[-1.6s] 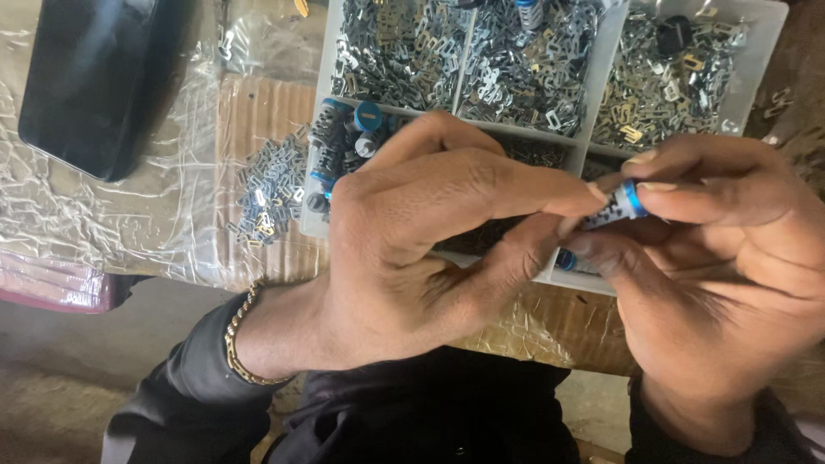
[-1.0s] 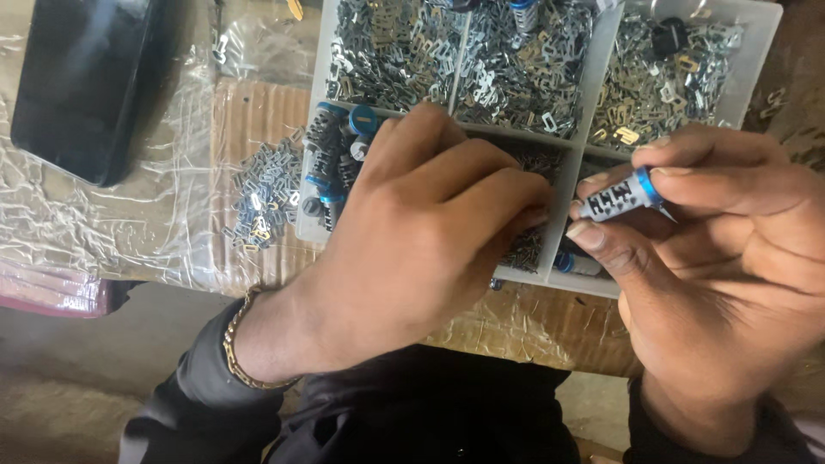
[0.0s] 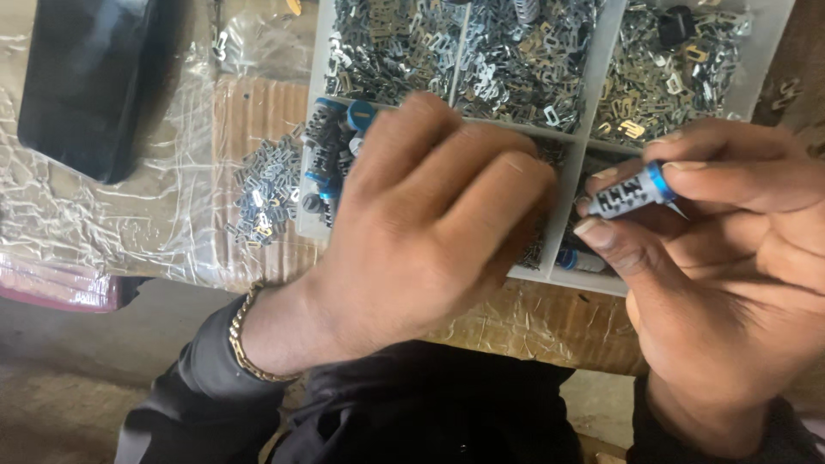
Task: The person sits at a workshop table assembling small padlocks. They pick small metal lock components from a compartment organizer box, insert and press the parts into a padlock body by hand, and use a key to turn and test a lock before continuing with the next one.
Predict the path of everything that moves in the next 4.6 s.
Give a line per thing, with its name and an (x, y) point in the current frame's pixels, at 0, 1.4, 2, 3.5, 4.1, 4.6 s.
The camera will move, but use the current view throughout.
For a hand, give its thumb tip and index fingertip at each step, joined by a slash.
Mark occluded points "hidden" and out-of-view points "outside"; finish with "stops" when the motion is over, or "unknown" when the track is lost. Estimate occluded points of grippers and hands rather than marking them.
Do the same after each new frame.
grey lock cylinder with blue cap: (630, 192) (631, 158) (590, 431) (552, 410) (537, 401) hidden
left hand: (545, 195)/(527, 179) (503, 195)/(469, 181) outside (487, 344)/(510, 288) (472, 386)/(470, 373) (505, 451)/(514, 426)
right hand: (602, 222)/(685, 163) (610, 236)/(684, 151) (564, 442)/(613, 425) (536, 440)/(581, 403) (524, 426)/(559, 384) (518, 463)/(532, 431)

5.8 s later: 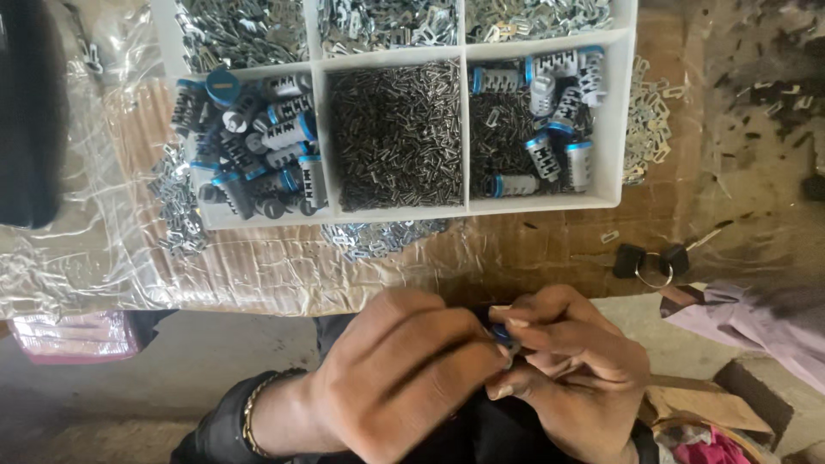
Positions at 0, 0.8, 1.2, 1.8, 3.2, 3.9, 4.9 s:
grey lock cylinder with blue cap: (503, 338) (572, 365) (596, 337) (613, 362) (528, 370) (519, 341) (614, 378)
left hand: (481, 368)/(488, 342) (466, 325)/(486, 299) (453, 351)/(485, 324) (437, 291)/(450, 263) (452, 306)/(451, 249) (486, 368)/(493, 359) (516, 319)/(534, 284)
right hand: (494, 376)/(513, 331) (559, 396)/(594, 348) (585, 365)/(628, 314) (595, 383)/(641, 336) (510, 379)/(538, 334) (510, 368)/(528, 318) (610, 395)/(637, 357)

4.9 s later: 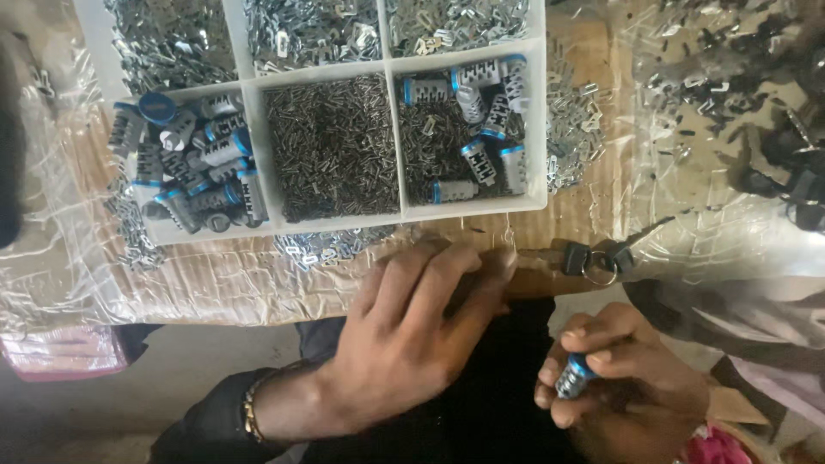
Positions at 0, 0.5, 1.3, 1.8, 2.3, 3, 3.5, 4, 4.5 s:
grey lock cylinder with blue cap: (575, 375) (490, 349) (564, 374) (559, 362) (494, 351) (450, 350) (661, 327) (441, 347) (460, 407)
pair of black-headed keys on a ring: (598, 262) (598, 262) (598, 262) (598, 262) (598, 262) (598, 262) (596, 264) (325, 342) (434, 403)
left hand: (475, 321)/(488, 285) (424, 355)/(422, 345) (522, 334)/(525, 285) (505, 301)/(504, 236) (366, 357)/(376, 346) (425, 395)/(429, 370) (554, 293)/(563, 261) (368, 359)/(348, 335) (446, 399)/(413, 396)
right hand: (573, 392)/(596, 353) (488, 382)/(510, 325) (545, 404)/(567, 356) (550, 399)/(583, 355) (490, 382)/(512, 330) (456, 364)/(461, 328) (646, 335)/(656, 313) (452, 352)/(461, 323) (473, 382)/(468, 369)

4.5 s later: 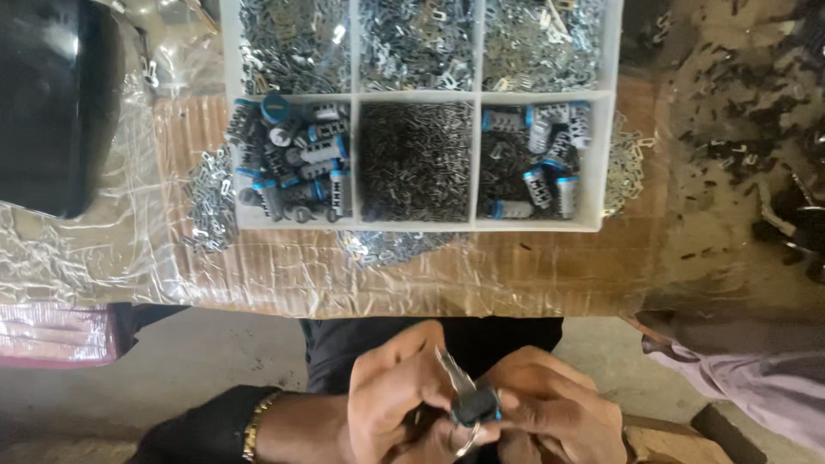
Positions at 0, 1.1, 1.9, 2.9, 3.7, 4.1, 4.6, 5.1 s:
grey lock cylinder with blue cap: (538, 188) (554, 113) (524, 139) (520, 164) (520, 163) (537, 109) (530, 167) (523, 124)
left hand: (487, 400)/(457, 394) (394, 166)/(387, 177) (454, 166)/(438, 145) (476, 168)/(462, 148) (464, 178)/(450, 149) (434, 158)/(438, 124) (469, 179)/(436, 161) (440, 150)/(438, 126)
right hand: (498, 394)/(499, 379) (559, 87)/(557, 54) (508, 171)/(537, 92) (521, 173)/(540, 131) (525, 173)/(540, 127) (521, 136)/(554, 57) (519, 192)/(552, 142) (507, 148)/(548, 80)

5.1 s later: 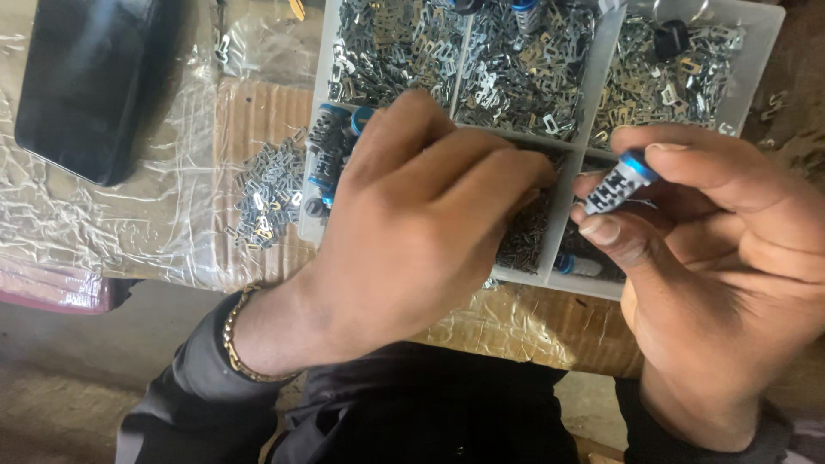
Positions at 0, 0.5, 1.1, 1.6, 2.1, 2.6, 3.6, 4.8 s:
grey lock cylinder with blue cap: (617, 184) (597, 219) (594, 216) (594, 204) (585, 222) (592, 227) (594, 226) (725, 395)
left hand: (526, 195)/(534, 173) (570, 224)/(549, 198) (562, 215)/(539, 192) (551, 212)/(550, 165) (559, 216)/(538, 157) (558, 236)/(548, 197) (543, 236)/(538, 212) (570, 292)/(566, 279)
right hand: (595, 206)/(663, 148) (590, 229)/(638, 196) (576, 216)/(629, 182) (586, 218)/(629, 170) (577, 224)/(625, 192) (575, 239)/(629, 209) (586, 238)/(631, 202) (679, 377)/(756, 338)

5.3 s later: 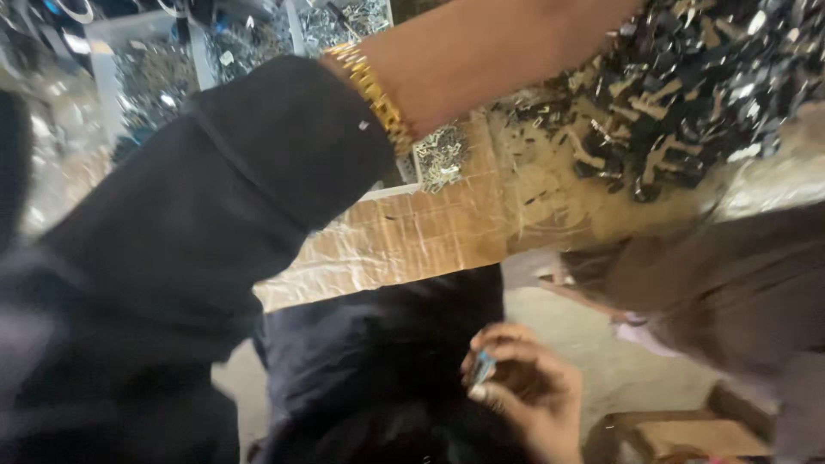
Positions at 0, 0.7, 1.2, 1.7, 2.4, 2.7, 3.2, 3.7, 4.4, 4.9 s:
grey lock cylinder with blue cap: (482, 367) (459, 331) (560, 200) (587, 234) (570, 193) (591, 197) (415, 353) (361, 348) (431, 344) hidden
left hand: (513, 70)/(510, 79) (190, 326)/(211, 298) (451, 260)/(465, 210) (452, 209)/(463, 165) (369, 315)/(380, 263) (376, 316)/(391, 269) (229, 306)/(181, 268) (236, 327)/(206, 286) (346, 342)/(348, 324) (364, 368)/(356, 339)
right hand: (474, 388)/(486, 350) (460, 356)/(473, 319) (559, 230)/(597, 199) (570, 250)/(605, 225) (556, 218)/(590, 192) (590, 223)/(599, 189) (428, 375)/(412, 326) (373, 370)/(360, 323) (421, 371)/(435, 321) (414, 372)/(416, 338)

